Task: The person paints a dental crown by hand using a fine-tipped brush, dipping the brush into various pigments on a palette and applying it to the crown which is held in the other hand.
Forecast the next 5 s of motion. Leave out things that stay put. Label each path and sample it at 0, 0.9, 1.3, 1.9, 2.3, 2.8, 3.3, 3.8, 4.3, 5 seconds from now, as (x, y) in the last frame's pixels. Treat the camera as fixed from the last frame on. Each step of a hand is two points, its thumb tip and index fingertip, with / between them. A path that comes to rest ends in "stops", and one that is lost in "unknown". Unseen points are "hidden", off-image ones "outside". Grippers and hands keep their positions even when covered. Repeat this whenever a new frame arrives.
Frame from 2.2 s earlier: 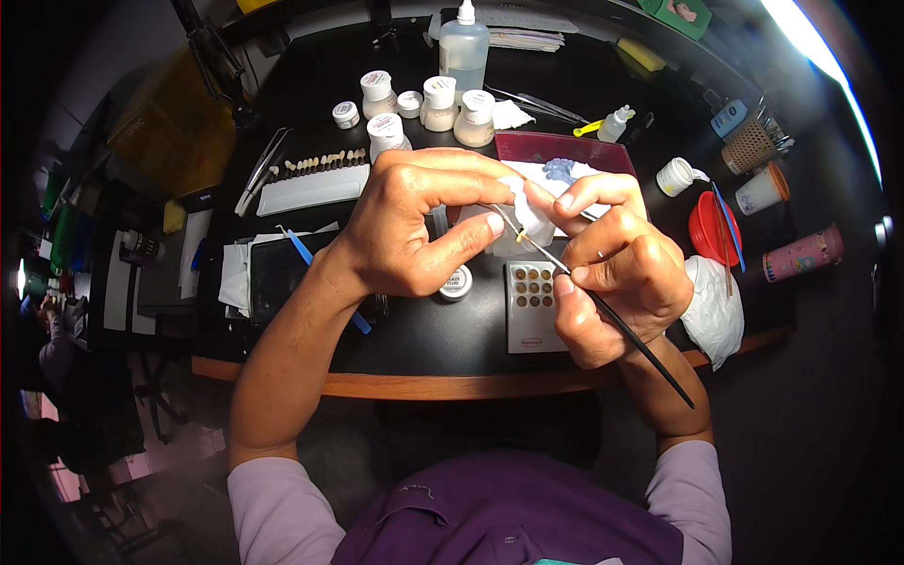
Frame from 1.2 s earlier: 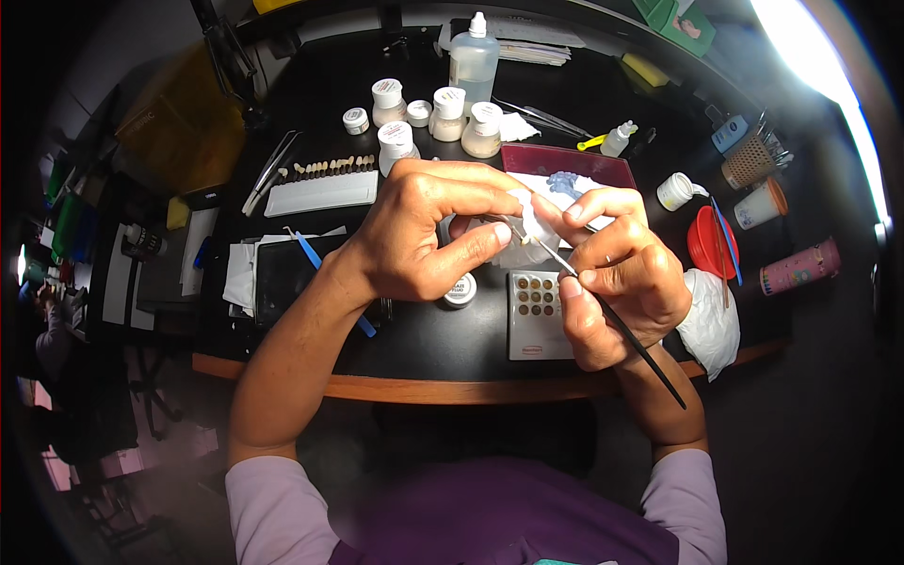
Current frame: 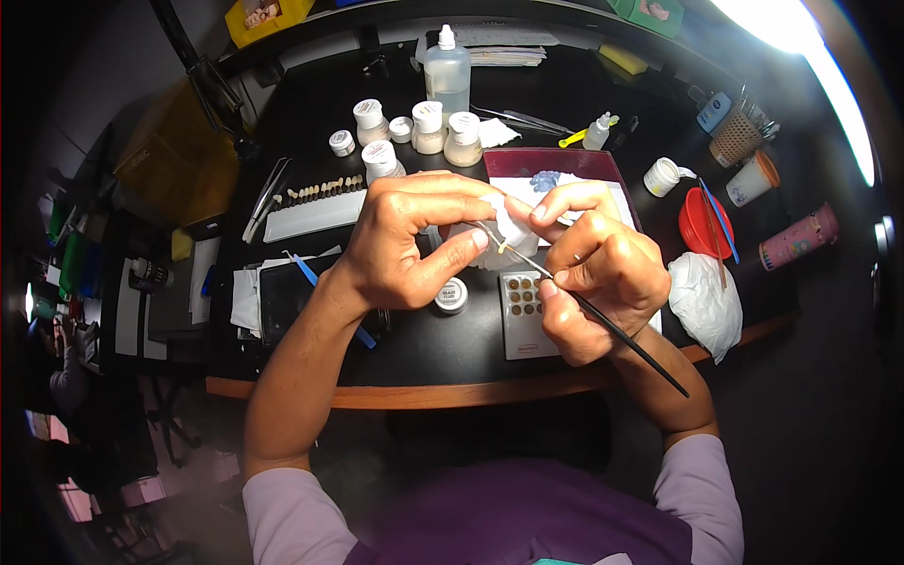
black fine-tipped brush: (597, 314) (635, 263) (641, 195) (614, 217) (615, 218) (591, 218) (577, 229) (566, 230) (566, 235) (609, 214)
dental crown on metal holder: (501, 246) (473, 190) (455, 181) (457, 180) (458, 181) (465, 187) (466, 189) (464, 181) (464, 182) (464, 174)
white paper tissue: (504, 234) (475, 209) (461, 190) (462, 190) (464, 191) stops
tooth shade guide tab: hidden hidden (586, 223) (586, 223) (582, 220) (552, 216) (512, 212) (502, 201) (502, 202) (573, 209)
left hand: (476, 240)/(493, 216) (452, 193)/(460, 174) (436, 183)/(442, 166) (436, 183)/(439, 166) (438, 185)/(441, 167) (445, 188)/(449, 170) (445, 190)/(450, 172) (444, 186)/(449, 169) (446, 186)/(452, 169) (444, 179)/(449, 161)
right hand: (551, 282)/(575, 285) (572, 214)/(589, 219) (601, 141)/(596, 149) (594, 227)/(616, 221) (593, 208)/(610, 212) (574, 209)/(589, 214) (512, 209)/(562, 222) (508, 202)/(547, 220) (511, 202)/(545, 219) (580, 196)/(610, 211)

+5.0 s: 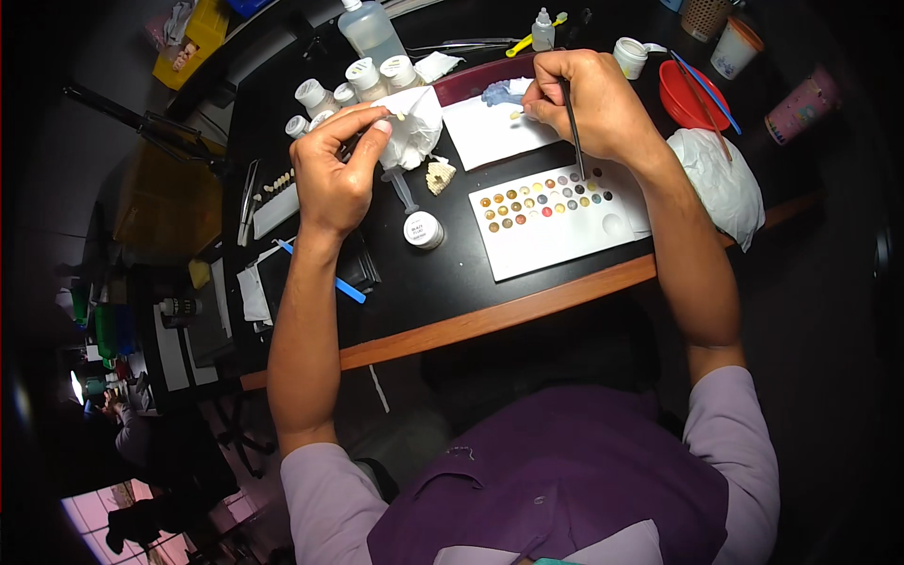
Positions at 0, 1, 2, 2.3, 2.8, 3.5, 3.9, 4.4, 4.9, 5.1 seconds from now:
black fine-tipped brush: (571, 107) (639, 73) (674, 215) (674, 211) (666, 189) (678, 218) (647, 198) (565, 104) (580, 156) (571, 165)
dental crown on metal holder: (401, 116) (392, 130) (361, 129) (376, 131) (385, 133) (393, 137) (371, 127) (348, 112) (372, 113) (372, 115)
white paper tissue: (412, 127) (411, 141) (386, 141) (396, 144) (404, 146) (405, 150) (400, 153) (387, 143) stops
tooth shade guide tab: (527, 113) (547, 122) stops
left hand: (382, 127)/(384, 109) (374, 139)/(386, 122) (344, 140)/(355, 115) (353, 139)/(362, 117) (361, 139)/(370, 122) (367, 141)/(378, 126) (351, 143)/(382, 129) (334, 133)/(372, 112) (345, 133)/(365, 113) (345, 133)/(368, 116)
right hand: (534, 99)/(568, 104) (602, 16)/(567, 31) (644, 205)/(641, 193) (643, 199)/(633, 195) (615, 190)/(610, 189) (662, 219)/(658, 208) (624, 198)/(616, 180) (482, 117)/(487, 105) (534, 193)/(533, 187) (528, 204)/(528, 197)

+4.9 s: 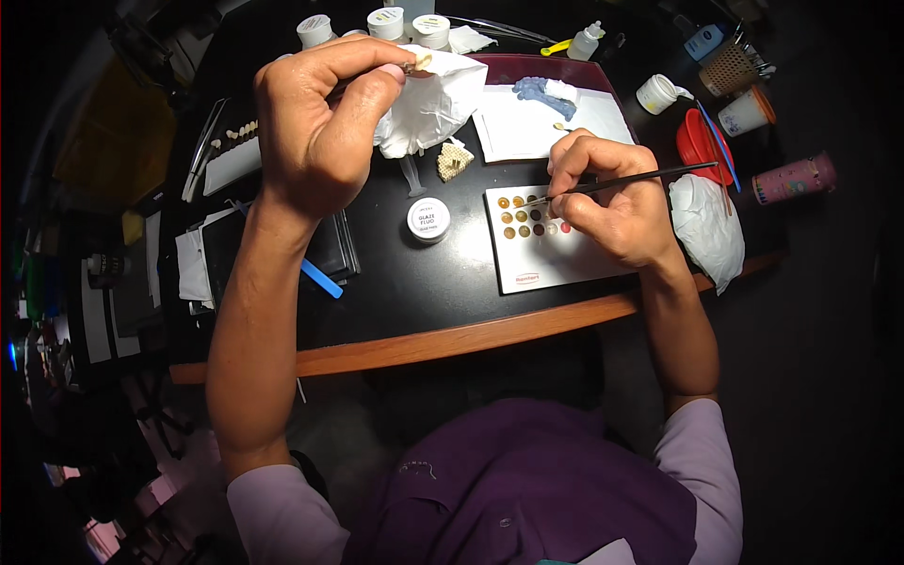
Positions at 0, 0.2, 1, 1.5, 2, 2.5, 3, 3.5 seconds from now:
black fine-tipped brush: (620, 179) (608, 185) (604, 186) (618, 183) (624, 189) (590, 197) (588, 205) (586, 206)
dental crown on metal holder: (422, 62) (423, 64) (424, 66) (429, 75) (404, 76) (417, 75) stops
white paper tissue: (431, 102) (432, 104) (438, 105) (439, 107) (436, 125) (442, 112) stops
left hand: (383, 75)/(408, 60) (385, 75)/(413, 64) (387, 80)/(411, 65) (391, 87)/(418, 74) (380, 86)/(431, 81) (397, 92)/(451, 76) stops
right hand: (562, 203)/(561, 196) (553, 213)/(551, 205) (548, 218)/(545, 209) (561, 204)/(563, 201) (518, 144)/(537, 129) (499, 130)/(535, 130) (495, 126)/(527, 125) (499, 126)/(526, 124)

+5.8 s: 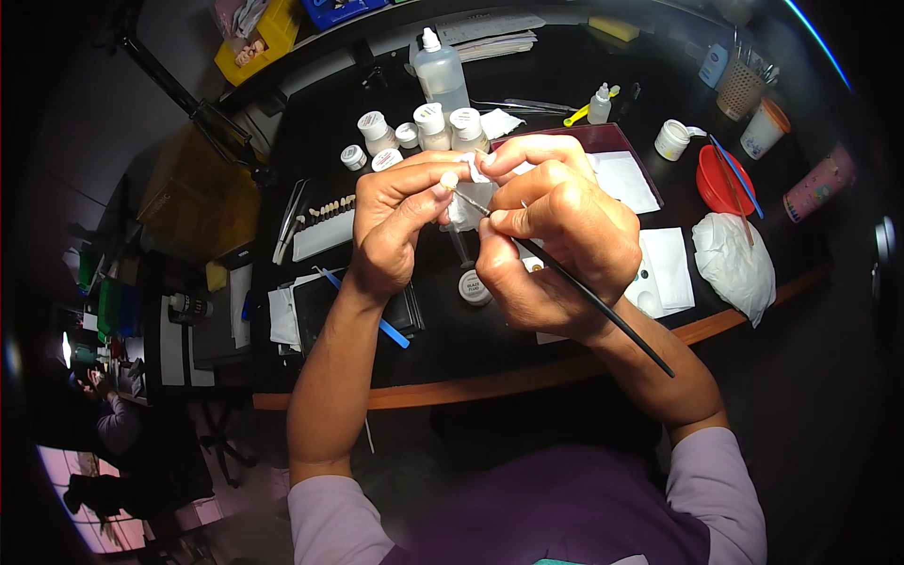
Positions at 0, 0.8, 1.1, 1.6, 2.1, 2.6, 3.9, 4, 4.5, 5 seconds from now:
black fine-tipped brush: (566, 274) (567, 273) (568, 275) (570, 272) (567, 271) (666, 202) (621, 243) stops
dental crown on metal holder: (449, 181) (448, 180) (449, 180) (450, 181) (449, 180) (440, 154) (449, 152) stops
white paper tissue: (470, 201) (470, 201) (470, 201) (472, 202) (470, 202) (475, 185) (483, 189) stops
left hand: (440, 190)/(474, 167) (442, 188)/(474, 169) (440, 188)/(474, 167) (440, 188)/(474, 171) (439, 189)/(473, 170) (425, 171)/(459, 156) stops
right hand: (501, 223)/(513, 223) (501, 219)/(514, 223) (504, 223)/(514, 223) (503, 217)/(516, 220) (501, 221)/(514, 221) (620, 187)/(629, 188) (579, 277)/(570, 268) (579, 276)/(571, 268) (581, 273)/(574, 266) (576, 278)/(568, 269)

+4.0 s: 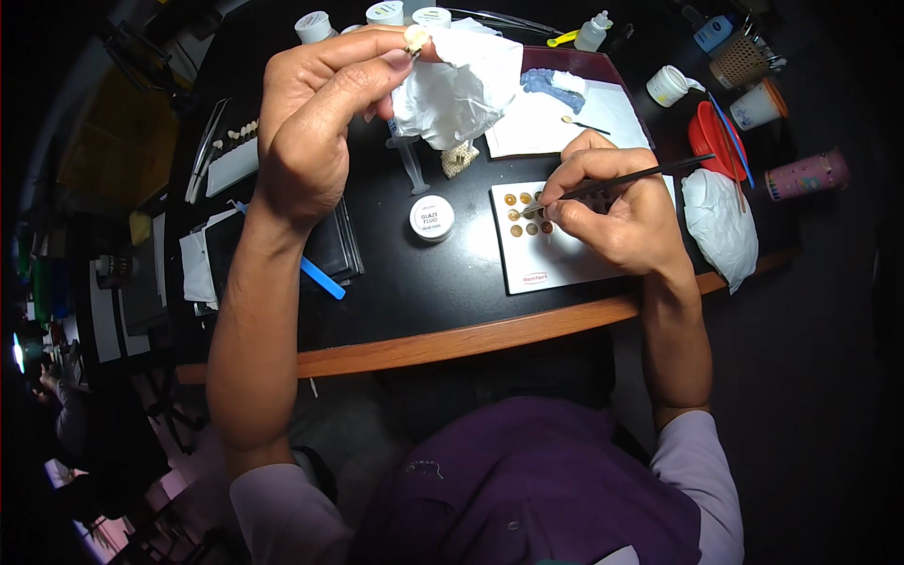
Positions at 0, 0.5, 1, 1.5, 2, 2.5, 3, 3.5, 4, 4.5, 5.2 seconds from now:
black fine-tipped brush: (616, 181) (621, 175) (613, 179) (614, 178) (670, 161) (609, 202) (607, 201) (609, 203) (609, 202) (609, 205) (552, 245)
dental crown on metal holder: (417, 37) (419, 39) (417, 39) (416, 41) (406, 53) (419, 83) (421, 86) (421, 86) (421, 86) (419, 86) (429, 83)
white paper tissue: (458, 88) (458, 89) (456, 89) (456, 89) (462, 90) (448, 119) (448, 121) (447, 120) (447, 121) (446, 121) (460, 99)
left hand: (383, 65)/(437, 47) (384, 67)/(437, 50) (383, 65)/(437, 49) (382, 66)/(436, 47) (384, 73)/(442, 57) (398, 92)/(454, 76) (401, 93)/(452, 82) (401, 97)/(454, 80) (401, 96)/(453, 80) (403, 94)/(454, 81) (413, 92)/(458, 77)
right hand: (561, 214)/(551, 203) (564, 210)/(554, 201) (556, 215)/(546, 203) (561, 208)/(552, 201) (558, 137)/(578, 120) (509, 128)/(531, 128) (508, 127)/(523, 121) (507, 134)/(529, 127) (510, 128)/(525, 123) (501, 129)/(525, 127) (460, 169)/(472, 170)

